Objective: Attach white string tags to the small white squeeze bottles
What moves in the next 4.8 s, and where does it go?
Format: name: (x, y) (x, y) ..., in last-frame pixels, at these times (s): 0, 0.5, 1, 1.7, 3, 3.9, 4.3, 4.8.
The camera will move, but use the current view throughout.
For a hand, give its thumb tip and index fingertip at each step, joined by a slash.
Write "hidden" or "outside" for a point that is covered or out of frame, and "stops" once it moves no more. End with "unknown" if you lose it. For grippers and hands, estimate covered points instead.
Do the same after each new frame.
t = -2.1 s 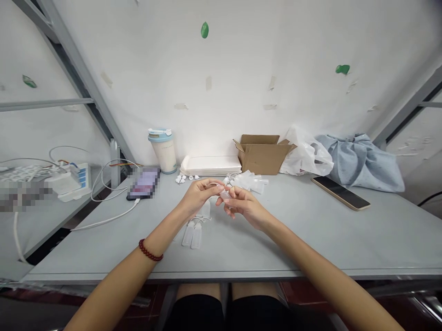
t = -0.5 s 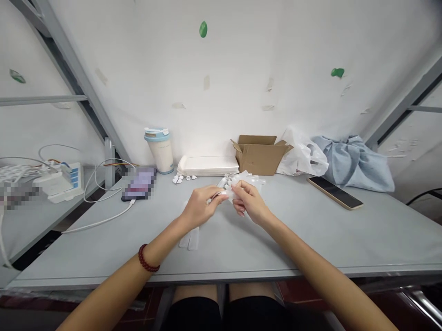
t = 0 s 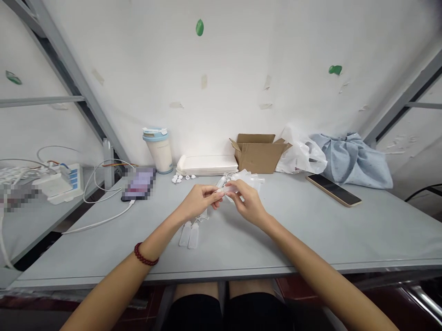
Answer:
small white squeeze bottle: (227, 191) (226, 194) (228, 192) (238, 183) hidden hidden hidden hidden
small white squeeze bottle: (203, 210) (203, 210) (203, 210) (203, 210) (207, 209) (211, 200) (214, 198) (222, 195)
small white tag cap: hidden hidden hidden hidden (185, 182) (206, 189) (209, 191) (216, 191)
left hand: (225, 193)/(224, 202) (225, 200)/(222, 205) (223, 194)/(217, 206) (177, 181)/(185, 176) (184, 183)/(186, 178) (206, 188)/(210, 191) (211, 190)/(211, 192) (217, 190)/(218, 192)
right hand: (228, 192)/(225, 189) (227, 187)/(237, 196) (229, 187)/(228, 193) (240, 186)/(233, 179) (211, 215)/(206, 215) (217, 206)/(212, 209) (221, 210)/(216, 212) (226, 193)/(226, 192)

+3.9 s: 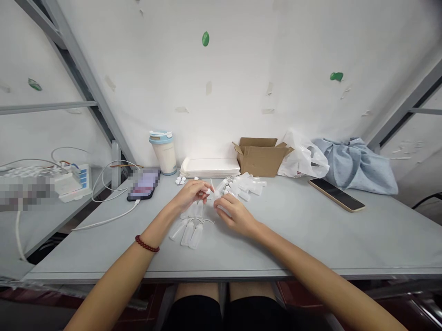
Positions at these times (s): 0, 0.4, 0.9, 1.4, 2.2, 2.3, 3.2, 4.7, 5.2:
small white squeeze bottle: (213, 200) (216, 199) (224, 196) stops
small white tag cap: (209, 190) (211, 192) (218, 193) (220, 195) stops
left hand: (208, 189)/(212, 192) (214, 191)/(214, 193) (219, 191)/(220, 193) (223, 192)/(218, 205) (225, 196)/(225, 197) (225, 194)/(223, 202) (224, 192)/(219, 205) (221, 190)/(219, 202) (223, 192)/(216, 206)
right hand: (219, 208)/(214, 210) (222, 211)/(218, 213) (228, 195)/(228, 194) (229, 193)/(230, 194) (229, 190)/(233, 194) (229, 190)/(233, 195) (226, 192)/(228, 200) (225, 193)/(228, 204) (225, 191)/(229, 205)

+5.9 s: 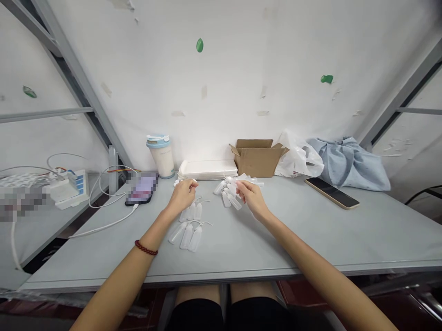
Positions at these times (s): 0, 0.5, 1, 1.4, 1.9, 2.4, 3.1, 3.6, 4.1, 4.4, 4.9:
small white squeeze bottle: (198, 211) (198, 211) (198, 211) (202, 210) (210, 201) (215, 195) (220, 199) stops
small white tag cap: hidden hidden hidden hidden (191, 190) (211, 186) (216, 188) (215, 191) stops
left hand: (193, 188)/(199, 186) (189, 188)/(198, 182) (191, 186)/(199, 184) (190, 187)/(198, 183) (192, 190)/(195, 192) (212, 186)/(205, 186) (217, 189)/(217, 183) (217, 191)/(221, 191) (217, 196)/(219, 189) (216, 193)/(216, 195) (218, 197)/(218, 188)
right hand: (237, 181)/(237, 192) (233, 194)/(226, 190) (204, 223)/(195, 214) (202, 216)/(200, 214) (212, 210)/(207, 206) (216, 205)/(215, 202) (221, 200)/(228, 196) (220, 202)/(227, 196) (218, 199)/(228, 199) (220, 203)/(224, 203) (221, 199)/(228, 200)

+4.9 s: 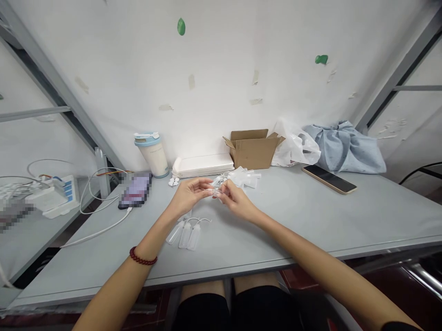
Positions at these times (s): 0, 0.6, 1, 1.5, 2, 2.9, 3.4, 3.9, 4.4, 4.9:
small white squeeze bottle: (217, 192) (216, 193) (217, 193) (216, 193) (217, 193) (217, 194) (218, 194) (218, 194) (226, 188) (229, 185)
left hand: (215, 193)/(214, 183) (216, 195)/(214, 191) (215, 191)/(213, 197) (214, 186)/(212, 202) (217, 193)/(220, 196) (217, 191)/(219, 196) (218, 192)/(215, 202) (217, 189)/(216, 200) (197, 180)/(198, 176) (171, 184)/(175, 180)
right hand: (218, 195)/(225, 194) (219, 195)/(225, 195) (218, 194)/(226, 194) (218, 192)/(224, 193) (219, 191)/(225, 190) (220, 188)/(225, 191) (220, 188)/(226, 192) (220, 186)/(225, 191) (225, 185)/(227, 184) (230, 186)/(226, 181)

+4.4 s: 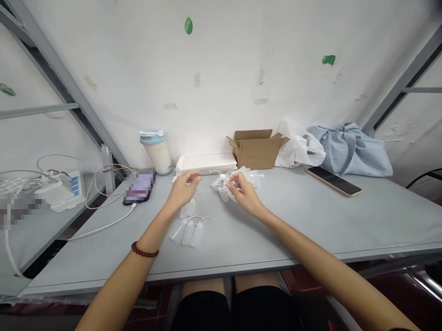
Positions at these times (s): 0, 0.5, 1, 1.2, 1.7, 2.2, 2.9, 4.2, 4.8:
small white squeeze bottle: (197, 235) (197, 235) (197, 235) (197, 235) (200, 239) (216, 202) (214, 195) (219, 192) (223, 189)
small white tag cap: hidden (176, 180) (182, 184) (188, 186) (186, 174) (180, 173) (209, 191) (214, 191) (218, 186)
left hand: (200, 178)/(202, 175) (175, 182)/(179, 178) (183, 186)/(185, 183) (191, 187)/(191, 185) (191, 175)/(188, 174) (180, 170)/(180, 171) (212, 192)/(212, 195) (216, 189)/(215, 197) (222, 186)/(219, 194)
right hand: (229, 184)/(231, 183) (233, 186)/(229, 181) (233, 186)/(229, 181) (227, 190)/(222, 184) (202, 242)/(195, 240) (215, 207)/(211, 203) (222, 198)/(221, 199) (221, 193)/(221, 191) (227, 184)/(229, 197)

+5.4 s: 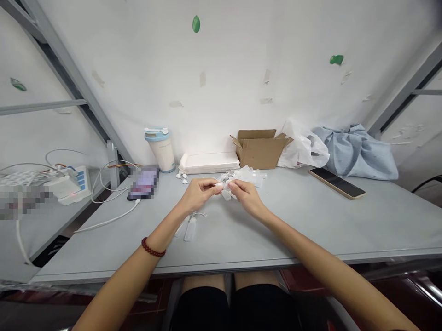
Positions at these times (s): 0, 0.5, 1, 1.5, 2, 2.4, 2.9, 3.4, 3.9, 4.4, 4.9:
small white squeeze bottle: (227, 188) (226, 188) (228, 188) (235, 183) (237, 181) (233, 182) hidden hidden hidden hidden hidden
small white squeeze bottle: (190, 230) (190, 230) (190, 230) (190, 230) (190, 230) (190, 230) (189, 230) (203, 226) (215, 197) (214, 195) (216, 190)
small white tag cap: (185, 182) (185, 182) (185, 182) (187, 184) (188, 185) (189, 187) (193, 181) (199, 179) (203, 183) (210, 187) (209, 185)
left hand: (224, 188)/(224, 190) (224, 183)/(222, 193) (227, 189)/(222, 197) (197, 180)/(198, 177) (186, 188)/(192, 188) (187, 188)/(192, 187) (197, 182)/(197, 180) (202, 181)/(200, 177) (207, 181)/(204, 179) (211, 185)/(211, 182) (212, 187)/(210, 183)
right hand: (228, 182)/(231, 194) (230, 180)/(235, 193) (228, 182)/(237, 195) (235, 175)/(235, 181) (237, 179)/(232, 175) (235, 183)/(227, 181) (196, 252)/(184, 235) (200, 240)/(198, 233) (214, 207)/(210, 203) (217, 207)/(213, 206) (224, 194)/(222, 195)

